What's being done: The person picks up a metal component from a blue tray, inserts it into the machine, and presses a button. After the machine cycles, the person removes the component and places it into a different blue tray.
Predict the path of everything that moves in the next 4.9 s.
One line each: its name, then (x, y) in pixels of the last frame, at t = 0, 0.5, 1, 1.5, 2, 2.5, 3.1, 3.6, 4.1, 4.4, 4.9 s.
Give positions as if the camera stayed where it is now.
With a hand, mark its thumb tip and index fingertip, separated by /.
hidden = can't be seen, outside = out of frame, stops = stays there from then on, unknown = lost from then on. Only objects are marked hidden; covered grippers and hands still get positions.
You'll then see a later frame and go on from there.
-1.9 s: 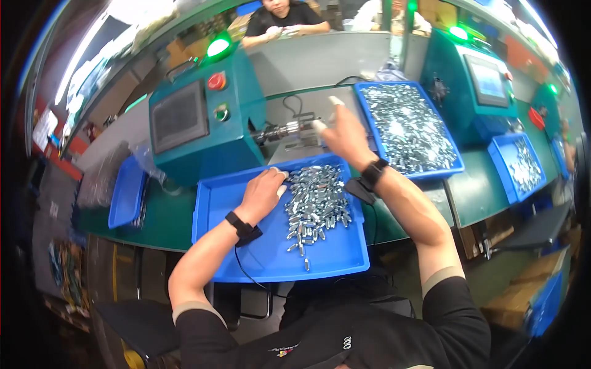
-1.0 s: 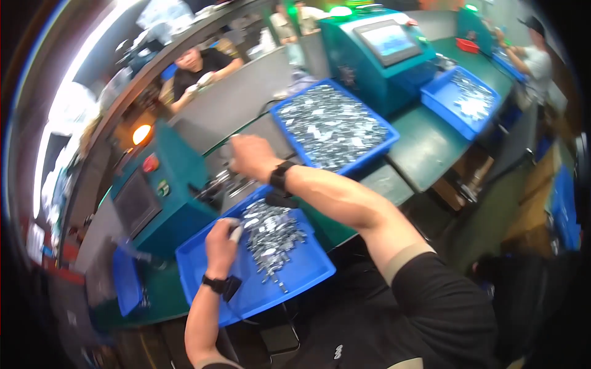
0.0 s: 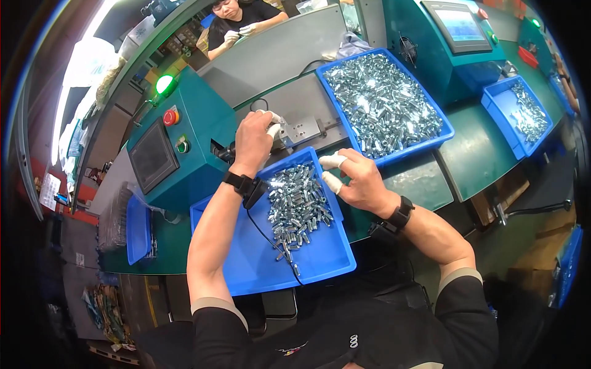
sliding metal fixture block: (284, 135) (284, 135) (274, 138) (259, 140) (257, 139) (257, 141) (274, 137) (278, 137) stops
small silver metal component: hidden hidden hidden hidden (272, 211) (266, 203) (264, 202) (267, 200) (276, 143) (282, 123) (282, 126)
left hand: (277, 126)/(277, 120) (274, 126)/(278, 122) (271, 145)/(278, 134) (276, 220)/(274, 207) (274, 216)/(272, 208) (268, 208)/(264, 200) (264, 208)/(264, 202) (265, 205)/(264, 198) (271, 148)/(271, 141) (276, 126)/(279, 121) (270, 128)/(279, 122)
right hand: (326, 175)/(323, 162) (312, 158)/(309, 145) (290, 141)/(294, 118) (286, 154)/(280, 129) (285, 159)/(279, 131) (288, 154)/(283, 128) (293, 133)/(298, 109) (282, 120)/(286, 108) (383, 102)/(386, 80) (358, 158)/(360, 132) (323, 151)/(322, 128)

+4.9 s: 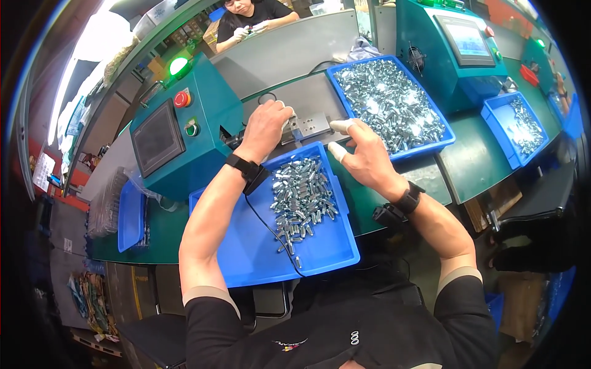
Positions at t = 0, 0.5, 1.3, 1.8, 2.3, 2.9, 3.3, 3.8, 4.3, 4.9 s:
sliding metal fixture block: (295, 129) (295, 129) (276, 131) (277, 131) (294, 124) stops
small silver metal component: hidden hidden hidden hidden hidden (276, 209) (272, 212) (274, 183) (293, 113) (290, 119)
left hand: (280, 120)/(289, 115) (286, 123)/(292, 119) (272, 238)/(271, 225) (280, 233)/(279, 219) (279, 225)/(277, 207) (277, 217)/(276, 208) (273, 217)/(272, 210) (272, 195)/(272, 187) (293, 116)/(291, 109) (285, 120)/(286, 114)
right hand: (333, 145)/(334, 123) (313, 136)/(315, 114) (294, 143)/(292, 119) (296, 148)/(294, 120) (298, 127)/(308, 105) (290, 114)/(299, 97) (372, 77)/(380, 66) (334, 149)/(331, 127) (333, 153)/(331, 134) (332, 154)/(329, 138)

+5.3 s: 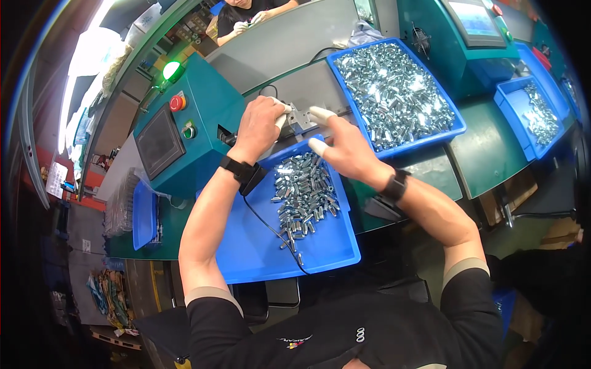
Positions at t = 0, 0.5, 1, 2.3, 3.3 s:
sliding metal fixture block: (295, 120) (278, 121) (279, 123) (289, 120) (289, 120)
small silver metal component: hidden hidden (279, 198) (277, 195) (292, 111)
left hand: (280, 117)/(286, 109) (274, 196)/(275, 183) (280, 207)/(279, 194) (276, 201)/(273, 193) (287, 111)/(290, 105)
right hand: (316, 139)/(314, 110) (291, 141)/(287, 115) (294, 140)/(292, 115) (287, 111)/(292, 89) (350, 157)/(350, 137)

